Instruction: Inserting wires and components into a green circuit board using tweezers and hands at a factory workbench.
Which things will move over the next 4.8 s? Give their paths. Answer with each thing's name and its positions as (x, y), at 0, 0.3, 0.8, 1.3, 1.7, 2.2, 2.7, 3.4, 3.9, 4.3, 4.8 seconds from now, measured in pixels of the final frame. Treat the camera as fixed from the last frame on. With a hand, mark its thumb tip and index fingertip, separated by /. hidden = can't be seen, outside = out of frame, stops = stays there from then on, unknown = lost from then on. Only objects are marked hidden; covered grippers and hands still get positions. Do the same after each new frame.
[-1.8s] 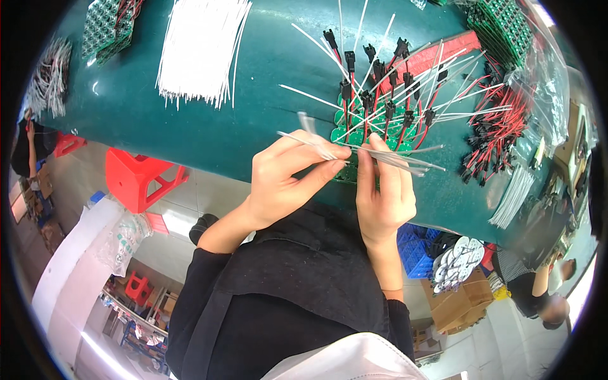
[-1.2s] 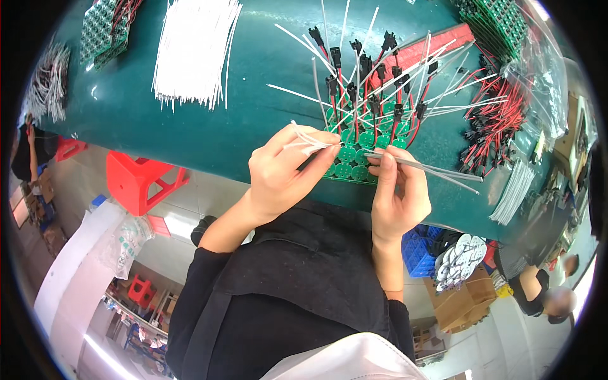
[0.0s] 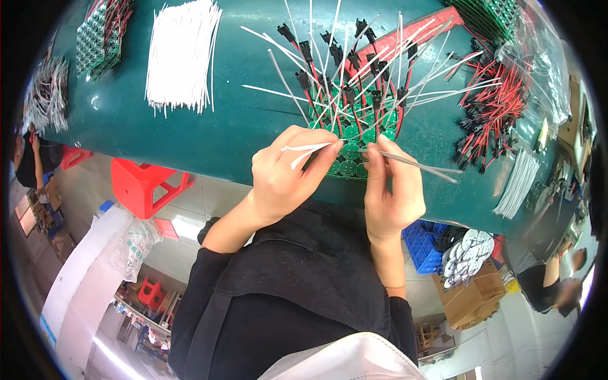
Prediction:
bunch of white wires: (309, 150) (350, 142) (319, 149) (326, 158) (356, 134) (331, 164) (334, 155) (367, 124) (350, 144) (351, 141) (359, 138)
bunch of gray wires: (413, 164) (425, 158) (414, 150) (430, 160) (436, 152) (426, 131) (440, 151) (436, 151) (392, 130) hidden hidden
left hand: (335, 145)/(333, 138) (337, 147)/(336, 138) (346, 149)/(348, 137) (353, 148)/(354, 142) (357, 147)/(363, 130) (367, 152)/(366, 148) (368, 148)/(367, 144) (368, 147)/(376, 112) (368, 158)/(363, 133) (362, 156)/(362, 131) (368, 154)/(369, 127)
right hand: (369, 150)/(382, 144) (380, 148)/(393, 144) (376, 144)/(388, 139) (386, 149)/(401, 144) (392, 147)/(405, 146) (387, 143)/(402, 138) (397, 152)/(412, 143) (387, 158)/(400, 155) (383, 156)/(396, 149) (418, 158)/(427, 146) (469, 156)/(471, 156)

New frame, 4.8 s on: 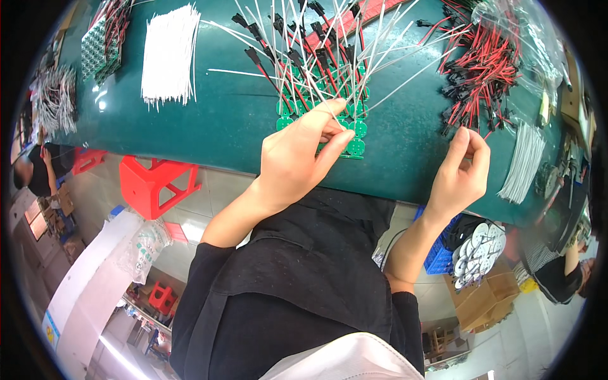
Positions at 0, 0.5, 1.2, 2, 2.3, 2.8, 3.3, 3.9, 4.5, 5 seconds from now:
red-black connector wire: (467, 116) (445, 133) (319, 159) (335, 155) (377, 107) stops
red-black connector wire: hidden hidden hidden (456, 135) (418, 179) (374, 212) (307, 133) (304, 143) (326, 107) (326, 107)
red-black connector wire: hidden hidden hidden hidden hidden hidden hidden (445, 144) (394, 184) (277, 143)
left hand: (344, 132)/(336, 101) (337, 163)/(347, 155) (348, 153)/(352, 145) (348, 137)/(345, 134) (355, 131)/(344, 120) (350, 173)/(363, 169) (329, 134)/(326, 126) (329, 134)/(322, 128) (341, 142)/(341, 134) (311, 140)/(311, 132)
right hand: (460, 129)/(463, 130) (430, 151)/(432, 161) (438, 150)/(447, 149) (443, 147)/(447, 156) (410, 187)/(412, 200) (372, 203)/(376, 209) (437, 132)/(446, 138) (437, 148)/(443, 151) (390, 225)/(400, 227) (477, 134)/(493, 133)

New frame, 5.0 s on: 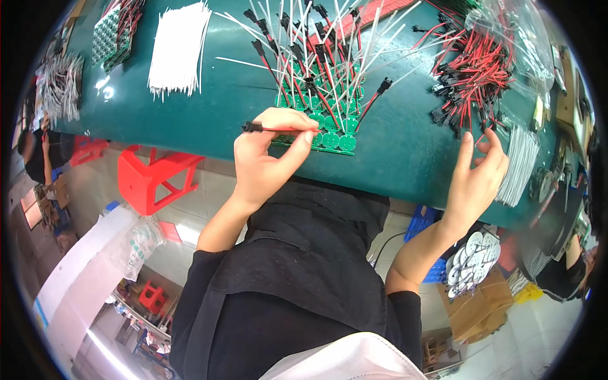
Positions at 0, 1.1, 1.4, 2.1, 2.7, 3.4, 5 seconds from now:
red-black connector wire: (275, 129) (291, 136) (311, 99) stops
red-black connector wire: hidden (454, 150) (393, 177) (257, 126) (268, 141) (292, 89) (292, 89)
red-black connector wire: hidden hidden hidden hidden (451, 132) (379, 196) (248, 133)
left hand: (308, 134)/(308, 126) (313, 128)/(309, 125) (318, 123)/(306, 114) (294, 127)/(289, 120) (298, 127)/(292, 124) (300, 123)/(289, 111) (282, 124)/(277, 120)
right hand: (470, 136)/(487, 135) (448, 170)/(447, 176) (393, 200)/(397, 210) (448, 128)/(462, 136) (441, 143)/(445, 153) (377, 211)/(385, 219) (438, 139)/(432, 148)

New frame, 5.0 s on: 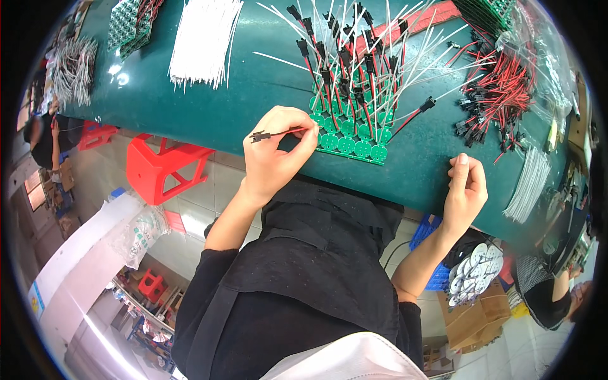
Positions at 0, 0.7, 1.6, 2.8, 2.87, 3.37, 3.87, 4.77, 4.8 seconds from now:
red-black connector wire: (280, 134) (293, 99) (304, 86) stops
bunch of white wires: hidden hidden hidden (183, 48) (180, 35) (163, 37) (232, 107) (279, 110) (280, 110)
bunch of gray wires: hidden hidden hidden (517, 192) (515, 195) (481, 198) (420, 186) (364, 146) (366, 147)
left hand: (313, 127)/(309, 123) (309, 124)/(291, 111) (225, 84)/(221, 79) (185, 45)/(186, 51) (181, 45)/(183, 51) (175, 48)/(178, 48) (263, 112)/(260, 101) (306, 131)/(301, 120) (306, 131)/(302, 120)
right hand: (461, 155)/(453, 162) (498, 172)/(494, 173) (530, 205)/(535, 206) (507, 192)/(505, 180) (504, 194)/(503, 184) (455, 181)/(459, 173) (373, 167)/(381, 156) (329, 138)/(334, 126) (329, 138)/(334, 126)

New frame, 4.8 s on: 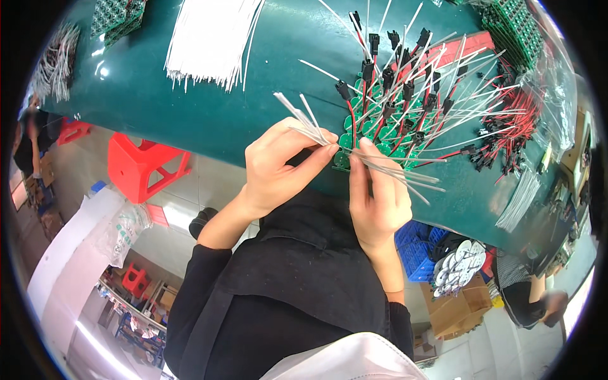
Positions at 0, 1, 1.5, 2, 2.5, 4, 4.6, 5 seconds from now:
bunch of white wires: (304, 122) (319, 148) (341, 156) (341, 165) (337, 165) (344, 167) (403, 161) (368, 163)
bunch of gray wires: (393, 171) (410, 170) (436, 183) (433, 181) (437, 189) (441, 187) (456, 189) (447, 204)
left hand: (331, 147)/(330, 137) (343, 157)/(343, 150) (349, 155)/(354, 147) (356, 163)/(362, 153) (360, 161)/(361, 153) (373, 166)/(376, 157) (381, 163)/(393, 147) (382, 180)/(388, 166)
right hand: (354, 156)/(364, 146) (367, 157)/(380, 150) (395, 171)/(403, 160) (388, 165)/(400, 159) (389, 170)/(403, 161) (398, 167)/(410, 166) (407, 174)/(421, 170) (406, 179)/(420, 177)

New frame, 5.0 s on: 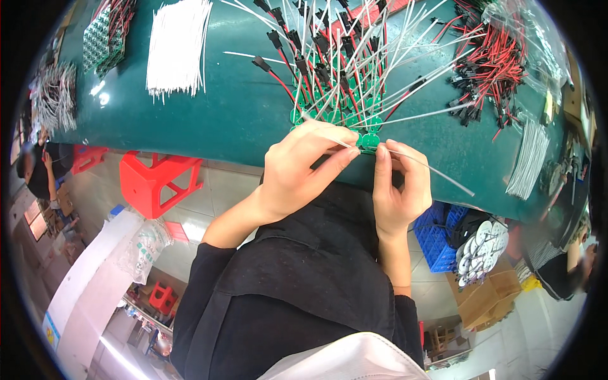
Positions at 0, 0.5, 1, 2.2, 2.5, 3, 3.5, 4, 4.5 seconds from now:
bunch of white wires: (329, 136) (328, 147) (364, 126) hidden hidden hidden hidden hidden hidden
bunch of gray wires: (430, 168) (422, 168) (426, 140) hidden hidden hidden hidden hidden hidden
red-black connector wire: hidden hidden hidden (467, 101) (444, 142) (394, 180) (364, 197) (323, 152) (331, 144)
left hand: (350, 152)/(349, 134) (353, 151)/(351, 144) (360, 151)/(364, 122) (325, 155)/(332, 151) (328, 147)/(335, 144) (321, 144)/(329, 141) (343, 175)/(355, 171) (360, 162)/(358, 150) (351, 135)/(353, 130)
right hand: (379, 148)/(391, 142) (377, 147)/(387, 145) (379, 147)/(390, 136) (450, 112)/(466, 123) (426, 166)/(431, 179) (393, 213)/(400, 225) (366, 224)/(382, 234) (367, 164)/(376, 159) (457, 123)/(470, 118)

